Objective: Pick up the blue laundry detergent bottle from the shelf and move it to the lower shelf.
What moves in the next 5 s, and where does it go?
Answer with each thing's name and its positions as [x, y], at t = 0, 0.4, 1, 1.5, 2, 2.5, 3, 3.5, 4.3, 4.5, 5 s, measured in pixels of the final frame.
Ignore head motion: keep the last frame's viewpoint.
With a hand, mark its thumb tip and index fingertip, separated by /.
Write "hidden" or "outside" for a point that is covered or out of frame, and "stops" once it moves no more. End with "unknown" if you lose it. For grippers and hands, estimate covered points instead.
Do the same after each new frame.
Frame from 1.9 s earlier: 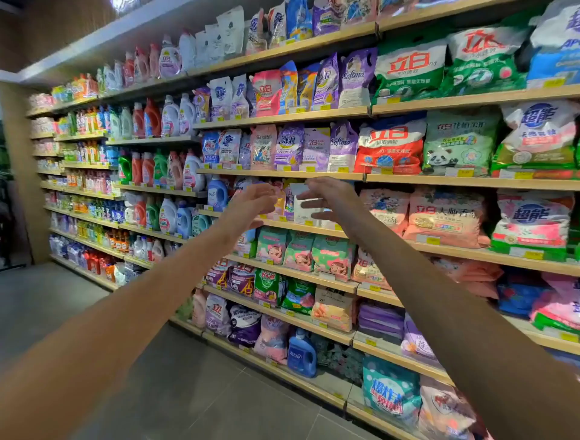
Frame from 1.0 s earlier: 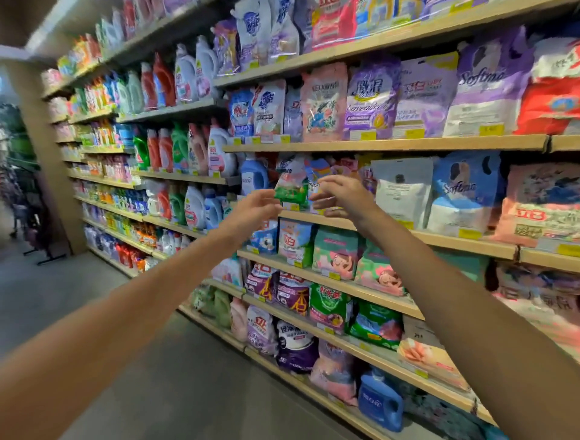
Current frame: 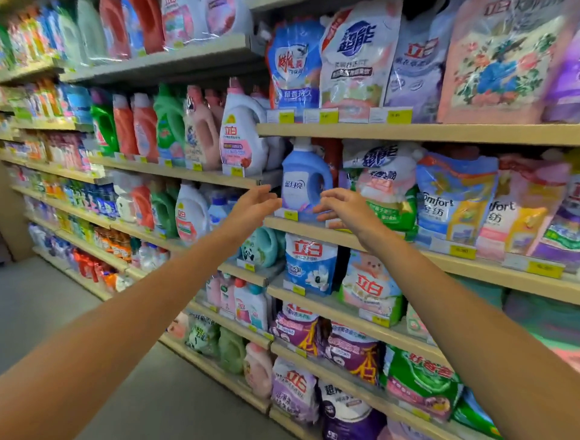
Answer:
blue detergent bottle with white cap and white label: [304, 181] [304, 181] [307, 182] [305, 179] [300, 178] [307, 176] [292, 179] [216, 249] [151, 300] [155, 298] [168, 292]
left hand: [280, 198]/[273, 185] [294, 188]/[288, 181] [297, 177]/[291, 169] [294, 174]/[292, 171] [288, 182]/[289, 176] [295, 184]/[291, 171] [274, 179]/[274, 165] [194, 239]/[195, 227] [131, 285]/[136, 280] [140, 281]/[144, 277] [159, 276]/[162, 273]
right hand: [321, 198]/[318, 196] [325, 189]/[321, 187] [319, 173]/[327, 173] [312, 160]/[316, 160] [295, 157]/[302, 150] [309, 169]/[317, 160] [300, 167]/[306, 162] [220, 233]/[224, 234] [156, 281]/[160, 285] [162, 279]/[168, 282] [171, 278]/[179, 282]

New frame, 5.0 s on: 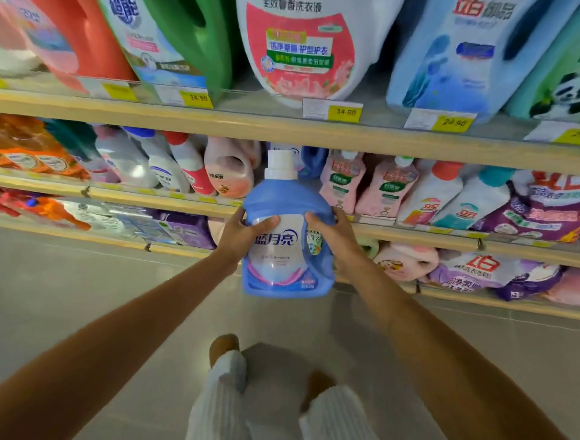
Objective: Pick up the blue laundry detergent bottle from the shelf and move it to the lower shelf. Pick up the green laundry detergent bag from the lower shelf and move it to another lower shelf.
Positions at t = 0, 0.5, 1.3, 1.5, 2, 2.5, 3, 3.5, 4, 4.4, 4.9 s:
blue detergent bottle with white cap and white label: [286, 234] [283, 196] [290, 161] [291, 153] [294, 152] [293, 156] [285, 174] stops
left hand: [277, 220]/[267, 207] [267, 191]/[259, 182] [268, 178]/[260, 159] [267, 170]/[256, 146] [271, 170]/[257, 143] [272, 175]/[253, 148] [259, 217]/[256, 216] [277, 255]/[274, 249] [288, 242]/[276, 228] [291, 240]/[277, 227] [280, 236]/[277, 232]
right hand: [306, 214]/[316, 212] [283, 198]/[308, 186] [288, 182]/[313, 167] [285, 178]/[313, 159] [287, 178]/[311, 163] [288, 181]/[313, 161] [305, 221]/[303, 220] [315, 255]/[313, 254] [302, 248]/[318, 235] [303, 242]/[311, 237] [302, 242]/[308, 242]

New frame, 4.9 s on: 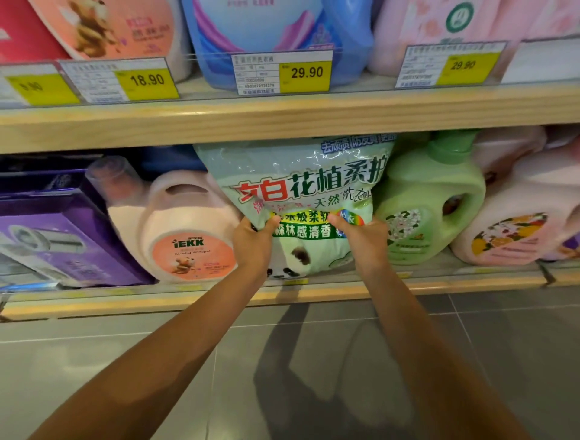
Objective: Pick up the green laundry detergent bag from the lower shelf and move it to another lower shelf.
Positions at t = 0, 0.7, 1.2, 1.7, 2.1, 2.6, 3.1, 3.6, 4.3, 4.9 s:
green detergent bag with panda print: [304, 209] [301, 222] [333, 269] hidden hidden hidden hidden hidden hidden hidden
left hand: [276, 216]/[269, 213] [268, 218]/[264, 214] [288, 281]/[286, 271] unknown
right hand: [327, 216]/[341, 213] [335, 210]/[357, 223] [376, 271]/[395, 289] unknown

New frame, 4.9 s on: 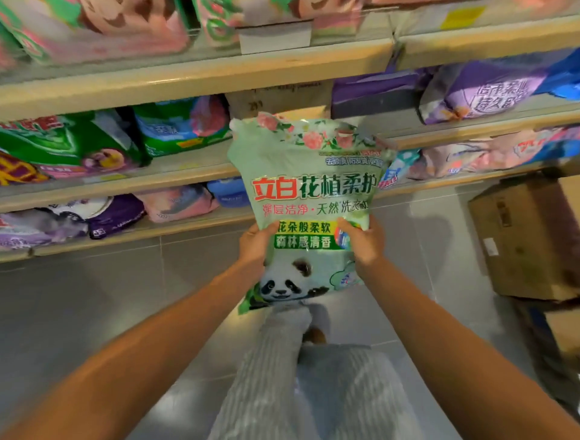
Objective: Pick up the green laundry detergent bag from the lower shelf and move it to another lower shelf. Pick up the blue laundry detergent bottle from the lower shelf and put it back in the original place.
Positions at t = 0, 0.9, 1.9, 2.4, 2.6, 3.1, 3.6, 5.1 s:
green detergent bag with panda print: [306, 213] [325, 227] [314, 179] [314, 179] [315, 177] [312, 171] [311, 175] [308, 176]
blue detergent bottle with blue cap and dark blue label: [228, 191] [228, 191] [228, 191] [228, 191] [228, 191] [228, 191] [228, 191] [238, 184]
left hand: [280, 226]/[279, 224] [304, 227]/[303, 223] [293, 170]/[294, 167] [305, 192]/[285, 177] [305, 192]/[297, 180] [303, 184]/[291, 175] [289, 199]/[283, 192] [232, 197]/[214, 185]
right hand: [338, 219]/[343, 222] [334, 220]/[338, 216] [323, 177]/[330, 166] [314, 196]/[324, 178] [314, 192]/[324, 176] [313, 183]/[325, 168] [314, 192]/[323, 185] [252, 195]/[259, 176]

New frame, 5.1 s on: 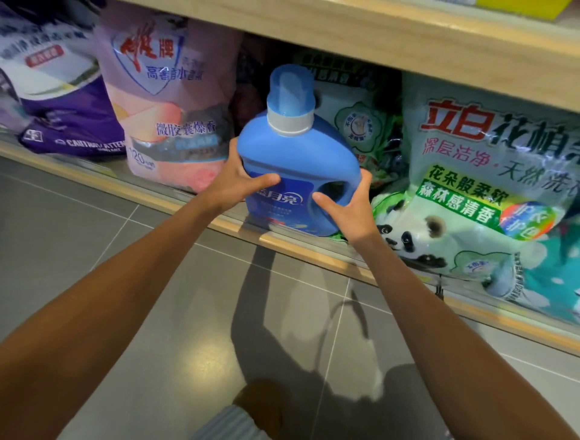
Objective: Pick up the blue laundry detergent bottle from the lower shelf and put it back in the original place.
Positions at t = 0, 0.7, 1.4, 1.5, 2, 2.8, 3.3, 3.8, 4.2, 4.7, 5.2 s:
blue detergent bottle with blue cap and dark blue label: [297, 165] [298, 174] [210, 250] hidden hidden hidden hidden hidden hidden outside outside
left hand: [274, 179]/[253, 143] [272, 204]/[248, 159] [148, 257]/[111, 189] unknown
right hand: [314, 197]/[346, 171] [335, 198]/[354, 166] [313, 224]/[335, 177] unknown

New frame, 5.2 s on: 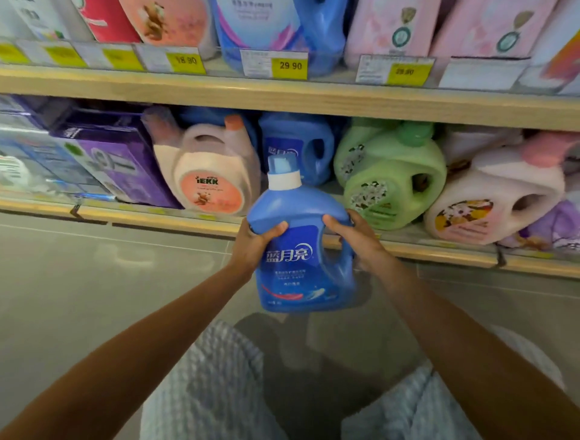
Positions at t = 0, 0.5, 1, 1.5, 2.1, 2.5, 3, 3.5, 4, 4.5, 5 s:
blue detergent bottle with blue cap and dark blue label: [301, 243] [300, 199] [301, 177] [300, 174] [299, 175] [296, 171] [296, 170] [309, 150] stops
left hand: [288, 226]/[277, 213] [290, 187]/[280, 177] [291, 173]/[274, 159] [285, 184]/[274, 163] [285, 189]/[272, 163] [284, 181]/[270, 161] [280, 186]/[270, 171] [296, 193]/[287, 186] [457, 14]/[418, 29] unknown
right hand: [323, 215]/[330, 216] [322, 183]/[329, 183] [325, 171]/[334, 166] [322, 182]/[335, 170] [312, 183]/[335, 165] [310, 176]/[329, 159] [318, 181]/[332, 168] [328, 196]/[333, 193] outside unknown

